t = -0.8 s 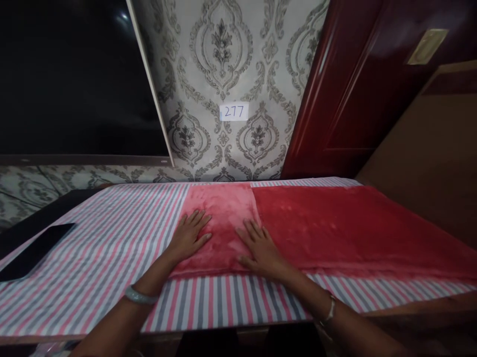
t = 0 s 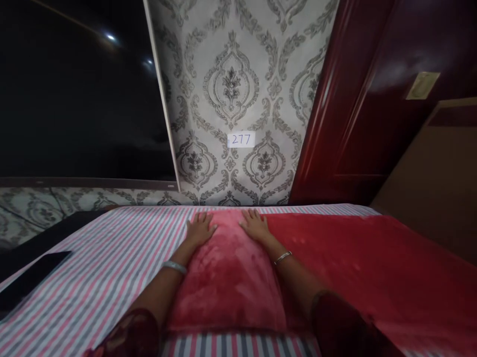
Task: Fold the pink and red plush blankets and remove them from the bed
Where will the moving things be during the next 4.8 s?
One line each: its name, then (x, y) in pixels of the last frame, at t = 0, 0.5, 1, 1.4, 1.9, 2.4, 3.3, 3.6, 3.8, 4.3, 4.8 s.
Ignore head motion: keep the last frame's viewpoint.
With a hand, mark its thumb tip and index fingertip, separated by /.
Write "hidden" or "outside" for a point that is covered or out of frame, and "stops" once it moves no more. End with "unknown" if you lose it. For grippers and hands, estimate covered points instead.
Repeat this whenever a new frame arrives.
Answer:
red-pink plush blanket: (324, 263) (324, 263) (324, 263) (324, 263) (236, 255) (243, 260) (194, 273) (209, 275) (234, 275) stops
left hand: (215, 223)/(211, 213) (214, 226)/(211, 217) (194, 232)/(192, 229) (190, 256)/(197, 253) (187, 262)/(195, 254) (177, 305)/(190, 270) (60, 299)/(69, 291) (74, 297)/(74, 278) (131, 294)/(135, 264) (170, 293)/(174, 265) (190, 283)/(190, 255)
right hand: (239, 221)/(243, 210) (241, 225)/(246, 215) (243, 227)/(246, 216) (236, 216)/(237, 209) (220, 224)/(220, 222) (219, 220)/(221, 220) (156, 209)/(157, 207) (164, 217)/(162, 209) (169, 231)/(169, 218) (212, 251)/(210, 236) (244, 287)/(237, 265)

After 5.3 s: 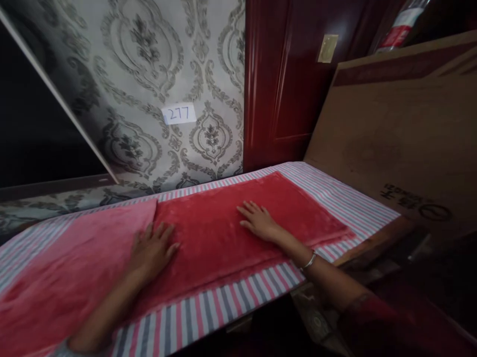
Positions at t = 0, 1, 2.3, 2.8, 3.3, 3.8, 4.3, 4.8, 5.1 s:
red-pink plush blanket: (186, 243) (186, 243) (186, 243) (186, 243) (186, 243) (214, 219) (208, 224) stops
left hand: (175, 242)/(173, 227) (217, 247)/(219, 228) (216, 226)/(217, 214) (219, 214)/(216, 202) (198, 198)/(191, 191) (196, 199)/(187, 193) (198, 196)/(189, 192) (222, 218)/(216, 204) (231, 240)/(228, 220)
right hand: (240, 222)/(236, 208) (319, 201)/(322, 203) (291, 179)/(296, 184) (290, 181)/(294, 183) (277, 170)/(280, 174) (282, 173)/(284, 176) (289, 176)/(292, 181) (300, 188)/(303, 191) (301, 190)/(305, 192)

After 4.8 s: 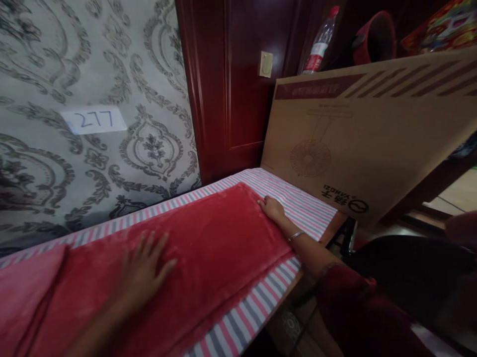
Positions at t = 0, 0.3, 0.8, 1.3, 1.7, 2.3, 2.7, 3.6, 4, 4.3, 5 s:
red-pink plush blanket: (153, 273) (153, 273) (153, 273) (123, 299) (92, 321) (73, 334) (59, 351) (60, 356) (66, 354) (59, 347) (59, 349)
left hand: (171, 259)/(165, 238) (185, 287)/(181, 258) (187, 284)/(182, 256) (189, 302)/(196, 270) (154, 272)/(166, 253) (141, 269)/(131, 244) unknown
right hand: (258, 201)/(262, 203) (260, 203)/(264, 204) (282, 219)/(285, 222) (285, 230)/(289, 229) (241, 217)/(240, 215) (173, 352)/(140, 322) outside (217, 249)/(215, 245) (217, 246)/(213, 244) (216, 283)/(209, 252) (220, 305)/(209, 267)

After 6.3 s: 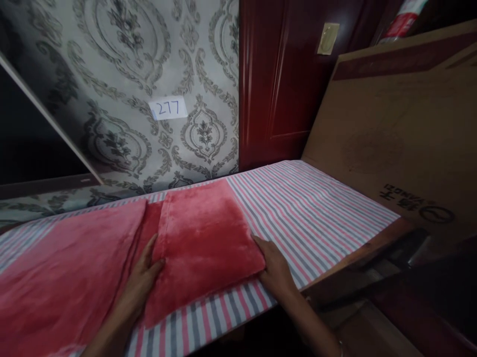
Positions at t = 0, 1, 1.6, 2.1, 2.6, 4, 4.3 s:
red-pink plush blanket: (143, 258) (151, 239) (149, 248) (146, 270) (147, 269) (154, 264) (152, 267)
right hand: (257, 258)/(250, 236) (248, 270)/(243, 242) (254, 270)/(245, 239) (256, 276)/(246, 241) (262, 267)/(247, 241) stops

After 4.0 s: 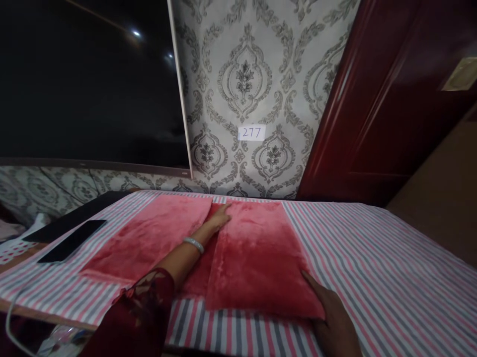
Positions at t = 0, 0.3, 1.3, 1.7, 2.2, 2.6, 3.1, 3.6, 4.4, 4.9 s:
left hand: (234, 209)/(233, 206) (233, 206)/(231, 205) (235, 209)/(233, 207) (231, 231)/(228, 213) (229, 234)/(230, 217) (228, 256)/(229, 236) (202, 235)/(199, 219) (198, 238)/(197, 237) (194, 244)/(194, 239) (191, 257)/(194, 252)
right hand: (311, 305)/(301, 273) (312, 306)/(302, 273) (313, 306)/(303, 271) (316, 312)/(307, 277) (270, 285)/(261, 259) (236, 249)/(231, 231) (235, 251)/(231, 234) stops

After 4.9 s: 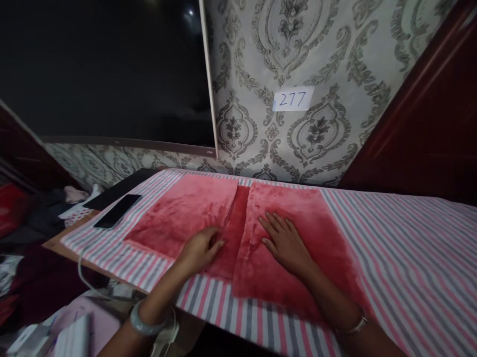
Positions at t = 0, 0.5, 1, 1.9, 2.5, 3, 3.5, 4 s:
red-pink plush blanket: (235, 230) (235, 230) (233, 232) (265, 243) (274, 237) (275, 233) (273, 233) (270, 232)
left hand: (218, 238)/(220, 232) (160, 210)/(155, 209) (145, 206)/(147, 222) (296, 240)/(300, 235) (263, 224)/(263, 209) (319, 347)/(348, 335) (252, 304)/(262, 280) (277, 257)/(271, 254)
right hand: (264, 237)/(259, 220) (263, 237)/(257, 221) (262, 237)/(257, 218) (307, 231)/(284, 233) (332, 218)/(319, 211) (342, 233)/(328, 224) (339, 261)/(323, 235) (352, 257)/(335, 221)

